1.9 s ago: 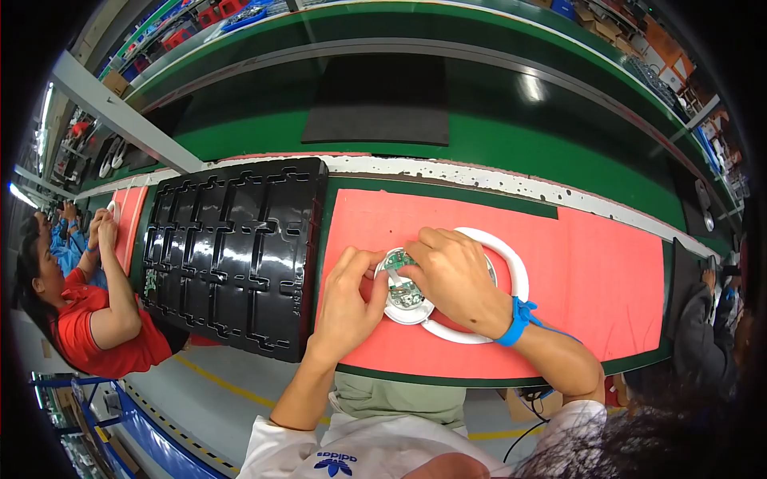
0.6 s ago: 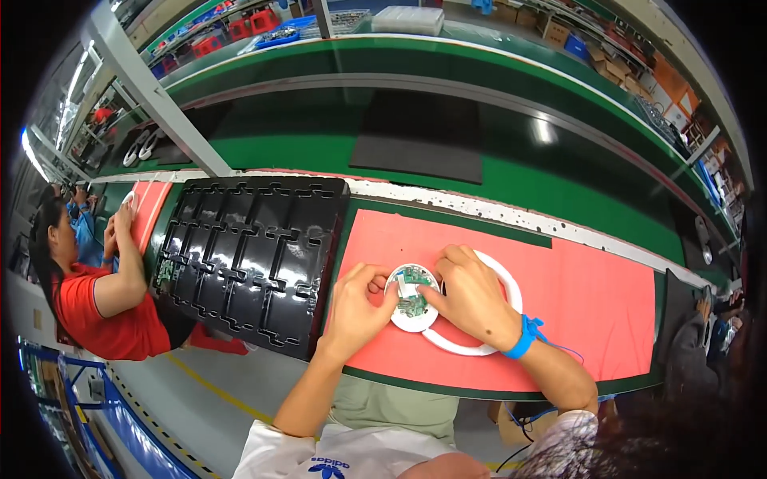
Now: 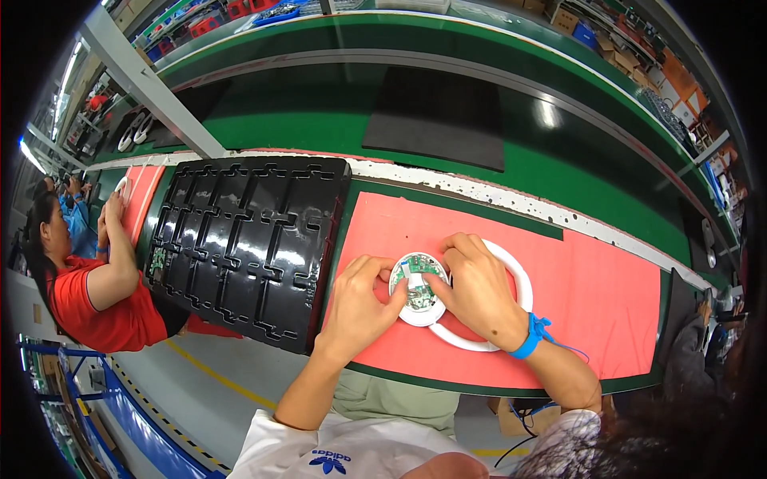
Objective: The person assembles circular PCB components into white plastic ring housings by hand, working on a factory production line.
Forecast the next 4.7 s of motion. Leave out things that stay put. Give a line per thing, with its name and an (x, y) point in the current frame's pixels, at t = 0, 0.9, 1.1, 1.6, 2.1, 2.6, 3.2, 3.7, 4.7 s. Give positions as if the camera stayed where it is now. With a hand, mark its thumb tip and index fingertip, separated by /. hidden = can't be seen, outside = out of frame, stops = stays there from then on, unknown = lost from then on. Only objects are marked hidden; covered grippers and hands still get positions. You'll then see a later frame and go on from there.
white ring housing: (461, 293) (466, 289) (469, 290) (465, 289) (460, 288) (457, 299) (469, 303) (492, 311) (494, 232)
small green circuit board: (421, 266) (420, 265) (420, 265) (419, 265) (419, 265) (421, 264) (419, 261) (422, 258) (447, 177)
left hand: (402, 282)/(396, 269) (400, 280)/(398, 262) (399, 280)/(397, 260) (399, 280)/(396, 260) (400, 281)/(397, 263) (403, 278)/(400, 258) (404, 294)/(403, 274) (403, 285)/(407, 268) (386, 278)/(384, 261)
right hand: (430, 278)/(447, 270) (429, 280)/(445, 269) (431, 279)/(448, 267) (446, 272)/(456, 263) (432, 279)/(446, 264) (434, 277)/(447, 265) (429, 285)/(431, 269) (435, 276)/(436, 265) (501, 273)/(507, 263)

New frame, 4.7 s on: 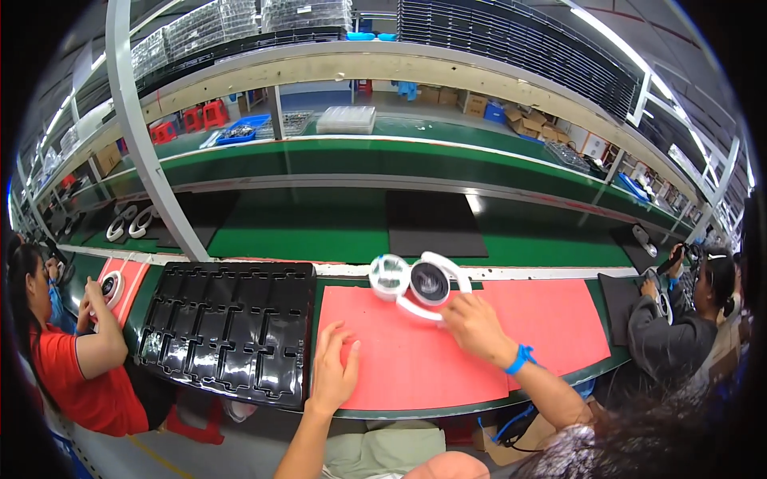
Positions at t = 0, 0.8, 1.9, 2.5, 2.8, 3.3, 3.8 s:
white ring housing: (422, 284) (500, 220) stops
white ring housing: (109, 289) (109, 289) (109, 289) (109, 289) (109, 289) (109, 289) (230, 209)
left hand: (356, 346)/(352, 334) (363, 355)/(360, 347) (371, 358)/(370, 349) (376, 363)/(368, 338) (330, 274)/(317, 260) (275, 230)/(250, 233) (244, 233)/(232, 223)
right hand: (443, 326)/(446, 318) (421, 260)/(417, 244) (415, 277)/(415, 274) stops

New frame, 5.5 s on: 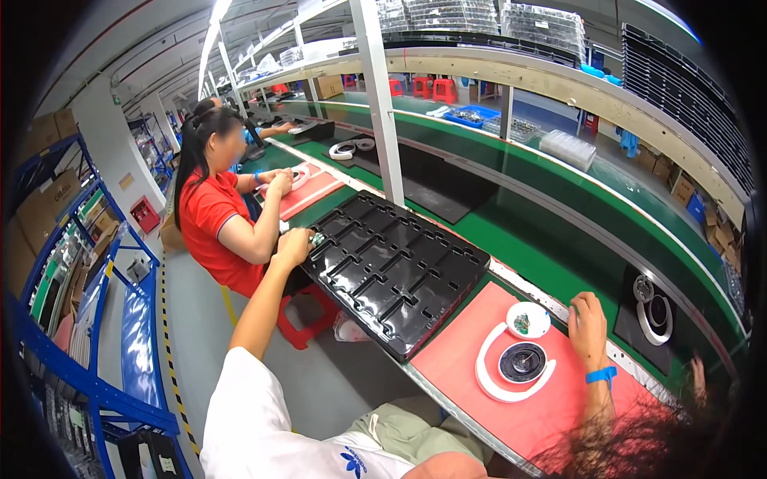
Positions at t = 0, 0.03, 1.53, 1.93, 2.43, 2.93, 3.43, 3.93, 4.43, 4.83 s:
white ring housing: (516, 353) (516, 353) (507, 360) (507, 381) (515, 394) (513, 399) (517, 404) (517, 404) (515, 406) (517, 396)
small green circuit board: (316, 238) (321, 238) (520, 346) (557, 322) (560, 324) (528, 339) (511, 351) (508, 350) (503, 351) (498, 353)
left hand: (315, 247)/(315, 236) (317, 247)/(316, 235) (505, 348)/(508, 322) (481, 362)/(487, 344) (504, 338)/(507, 325) (484, 371)/(490, 363) (485, 371)/(490, 364) (485, 371)/(487, 365) (483, 376)/(487, 367) (488, 360)/(500, 340)
right hand: (576, 312)/(577, 308) (578, 312)/(578, 307) (530, 364)/(533, 352) (560, 339)/(562, 335) (563, 342)/(567, 337) (536, 364)/(537, 353) (516, 379)/(514, 365) (508, 367)/(515, 352) stops

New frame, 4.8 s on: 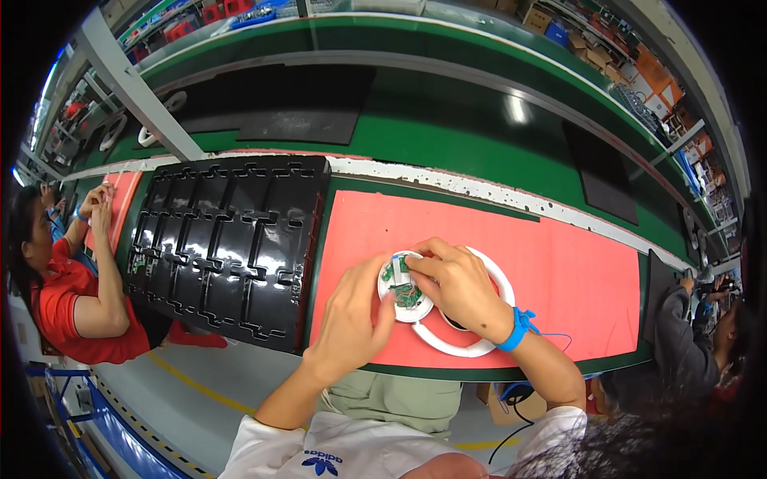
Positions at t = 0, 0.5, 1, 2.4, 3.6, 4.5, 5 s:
left hand: (389, 292)/(390, 262) (384, 276)/(390, 257) (388, 276)/(389, 264) (385, 277)/(395, 255) (381, 291)/(391, 274) (382, 279)/(378, 263) (382, 275)/(375, 259)
right hand: (416, 277)/(410, 263) (412, 280)/(409, 263) (416, 278)/(413, 266) (416, 294)/(422, 275) (417, 287)/(431, 277) (415, 279)/(429, 269) (413, 275)/(428, 264)

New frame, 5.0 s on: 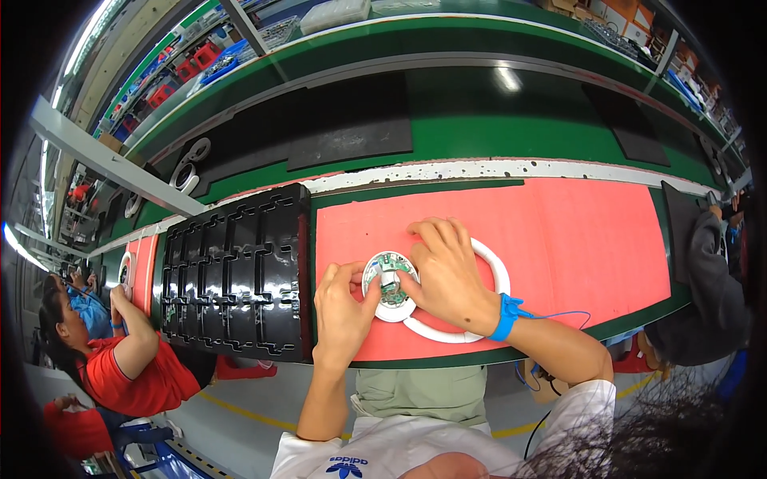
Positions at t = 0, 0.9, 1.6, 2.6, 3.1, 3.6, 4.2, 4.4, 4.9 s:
white ring housing: (436, 290) (429, 298) (379, 116) (442, 89) stops
small green circuit board: (391, 263) (399, 263) (356, 94) hidden hidden hidden hidden hidden hidden
black foam mat: hidden (251, 139) (251, 139) (251, 139) (251, 139) (270, 126) (202, 155) (206, 146) (202, 160)
left hand: (376, 280)/(366, 267) (376, 281)/(363, 257) (366, 276)/(366, 262) (297, 274)/(291, 260) (319, 148)/(314, 124) (326, 134)/(307, 122) (223, 173)/(220, 165) (218, 171)/(220, 171) (231, 179)/(222, 181)
right hand: (405, 273)/(418, 260) (490, 349)/(482, 329) (414, 152)/(414, 146) (439, 193)/(437, 190) (433, 197)/(431, 194) (437, 204)/(433, 197) (437, 202)/(430, 194) (447, 207)/(439, 198) (439, 208)/(431, 198)

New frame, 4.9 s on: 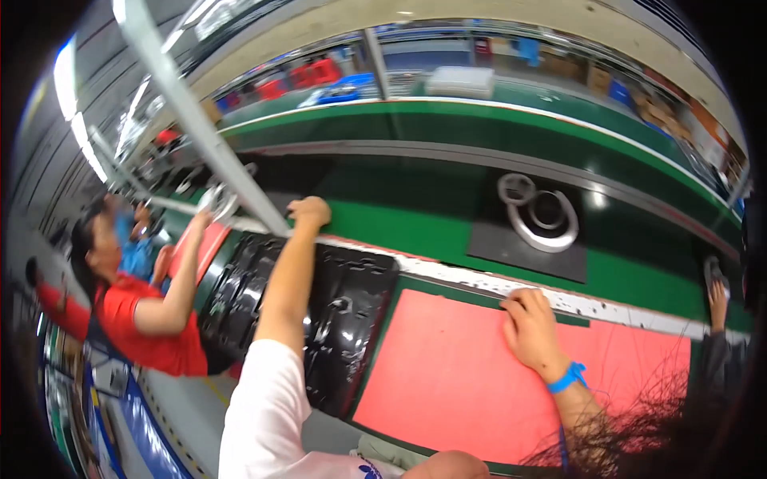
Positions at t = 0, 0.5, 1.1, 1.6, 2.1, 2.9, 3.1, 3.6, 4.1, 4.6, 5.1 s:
white ring housing: (218, 201) (218, 201) (306, 188) (414, 309) (466, 349) (470, 349) (474, 350) (467, 353) (493, 381) (489, 388) (493, 389)
small green circuit board: hidden hidden hidden hidden hidden (214, 298) (204, 296) (419, 399) (415, 385) (443, 349) (469, 317)
left hand: (319, 213)/(309, 210) (331, 212)/(322, 201) (320, 211)/(313, 203) (404, 366)/(410, 348) (470, 417)/(471, 394) (212, 307)/(210, 299) (198, 299)/(197, 291) (410, 402)/(414, 395) (399, 385)/(397, 374) (425, 355)/(430, 339) (454, 380)/(447, 364)
right hand: (506, 321)/(503, 310) (507, 316)/(504, 306) (501, 311)/(500, 303) (512, 299)/(509, 295) (522, 285)/(516, 288) (505, 365)/(500, 331) (520, 349)/(506, 319) (511, 366)/(508, 312) (527, 337)/(525, 309) (466, 369)/(463, 361) (482, 336)/(485, 330)

